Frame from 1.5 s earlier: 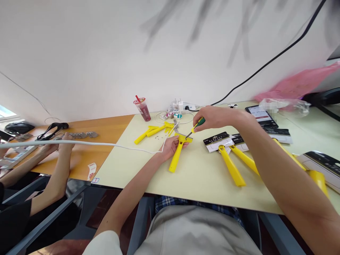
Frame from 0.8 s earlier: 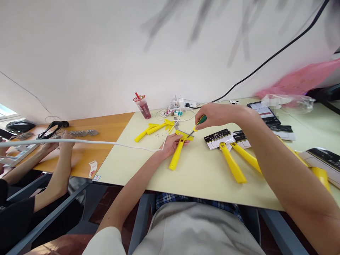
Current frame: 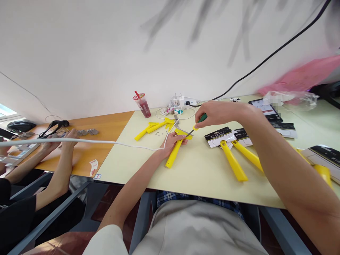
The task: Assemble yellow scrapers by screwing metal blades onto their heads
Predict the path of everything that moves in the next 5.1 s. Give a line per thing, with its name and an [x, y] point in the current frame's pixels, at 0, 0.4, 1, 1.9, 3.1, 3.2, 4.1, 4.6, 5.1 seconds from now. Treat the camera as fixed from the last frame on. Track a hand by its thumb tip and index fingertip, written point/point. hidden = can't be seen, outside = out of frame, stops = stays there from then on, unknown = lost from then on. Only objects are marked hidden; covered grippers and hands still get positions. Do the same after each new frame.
yellow scraper with metal blade: [176, 149] [175, 148] [176, 148] [175, 149] [193, 133] [194, 133] [196, 116] [196, 116] [156, 120]
green and yellow screwdriver: [198, 123] [198, 123] [197, 123] [198, 124] [199, 97] [199, 96] [196, 99] [196, 98] [197, 95]
left hand: [187, 136]/[184, 134] [187, 135]/[183, 134] [186, 136]/[183, 135] [187, 136]/[183, 135] [207, 117]/[203, 115] [208, 116]/[202, 114] [199, 124]/[205, 117] [202, 125]/[203, 119] [156, 110]/[155, 107]
right hand: [196, 128]/[201, 128] [195, 128]/[200, 128] [195, 128]/[200, 128] [195, 129]/[201, 128] [197, 111]/[208, 106] [198, 113]/[208, 106] [194, 113]/[205, 107] [192, 113]/[204, 106] [195, 94]/[205, 101]

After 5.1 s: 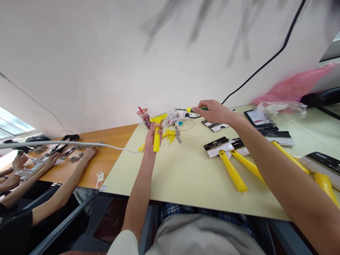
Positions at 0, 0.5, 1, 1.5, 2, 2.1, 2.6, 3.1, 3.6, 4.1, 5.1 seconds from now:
yellow scraper with metal blade: [157, 132] [149, 135] [151, 136] [152, 136] [170, 144] [177, 149] [186, 155] [186, 156] [186, 157] stops
green and yellow screwdriver: [192, 110] [174, 134] [172, 138] [175, 134] [191, 125] [195, 124] [199, 127] [197, 128] [197, 129] [197, 130] hidden
left hand: [157, 124]/[156, 121] [145, 127]/[143, 123] [149, 128]/[146, 125] [149, 128]/[147, 126] [172, 134]/[169, 132] [181, 138]/[177, 136] [191, 147]/[189, 143] [192, 148]/[190, 144] [193, 148]/[190, 144] [193, 146]/[189, 146] [191, 142]/[189, 144]
right hand: [190, 109]/[200, 115] [168, 136]/[174, 137] [170, 139]/[169, 139] [173, 136]/[173, 136] [192, 124]/[195, 125] [196, 122]/[199, 123] [199, 125]/[206, 125] [198, 127]/[204, 127] [198, 128]/[206, 128] [198, 129]/[207, 128] unknown

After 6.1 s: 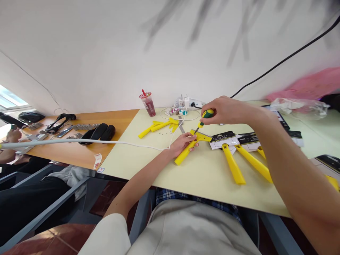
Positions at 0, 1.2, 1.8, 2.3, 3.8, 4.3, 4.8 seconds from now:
yellow scraper with metal blade: [188, 149] [187, 149] [187, 148] [187, 148] [188, 148] [185, 145] [184, 140]
green and yellow screwdriver: [203, 120] [190, 117] [193, 118] [195, 116] [192, 117] [191, 115] [189, 114]
left hand: [199, 137]/[192, 137] [198, 134]/[191, 135] [197, 135]/[191, 135] [197, 135]/[190, 135] [196, 135]/[189, 135] [192, 130]/[187, 132] [189, 126]/[186, 132]
right hand: [204, 121]/[212, 121] [186, 122]/[184, 117] [191, 124]/[189, 120] [190, 120]/[191, 116] [186, 120]/[186, 117] [188, 116]/[186, 114] [189, 119]/[183, 113]

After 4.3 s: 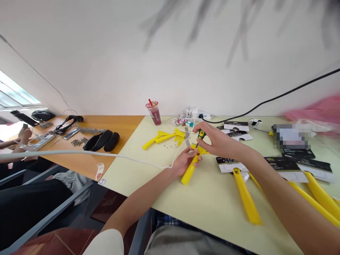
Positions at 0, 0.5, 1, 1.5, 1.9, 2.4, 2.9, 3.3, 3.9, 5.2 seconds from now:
green and yellow screwdriver: [201, 136] [199, 134] [199, 133] [197, 132] [196, 137] [197, 137] [197, 137] [198, 136] [202, 119] [194, 123]
right hand: [198, 138]/[196, 134] [199, 139]/[192, 131] [200, 138]/[191, 131] [196, 134]/[193, 129] [194, 140]/[190, 134] [194, 139]/[192, 136] [192, 141]/[194, 136] [194, 141]/[195, 135] [194, 127]/[199, 118] [189, 124]/[197, 117]

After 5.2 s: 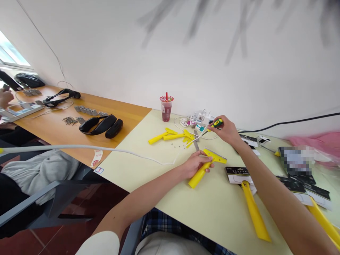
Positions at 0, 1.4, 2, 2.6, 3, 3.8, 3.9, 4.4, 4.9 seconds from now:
green and yellow screwdriver: [210, 127] [178, 130] [226, 129] [253, 139] [248, 140] [241, 142] [242, 142] [241, 144] [240, 145]
right hand: [206, 127]/[214, 122] [173, 134]/[177, 128] [216, 133]/[225, 125] [241, 144]/[249, 137] unknown

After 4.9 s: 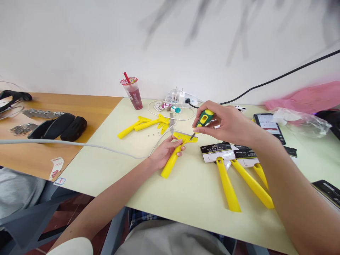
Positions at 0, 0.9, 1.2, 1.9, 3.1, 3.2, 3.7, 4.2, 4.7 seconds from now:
green and yellow screwdriver: [202, 122] [194, 122] stops
left hand: [185, 141]/[180, 138] [181, 139]/[175, 137] [181, 139]/[175, 137] [180, 137]/[173, 135] [178, 135]/[170, 136] stops
right hand: [193, 130]/[197, 121] [192, 127]/[186, 119] [188, 125]/[185, 118] [188, 126]/[186, 121] [191, 123]/[183, 117] [188, 124]/[186, 120] [186, 126]/[188, 121] [189, 127]/[184, 118] [184, 127]/[185, 118]

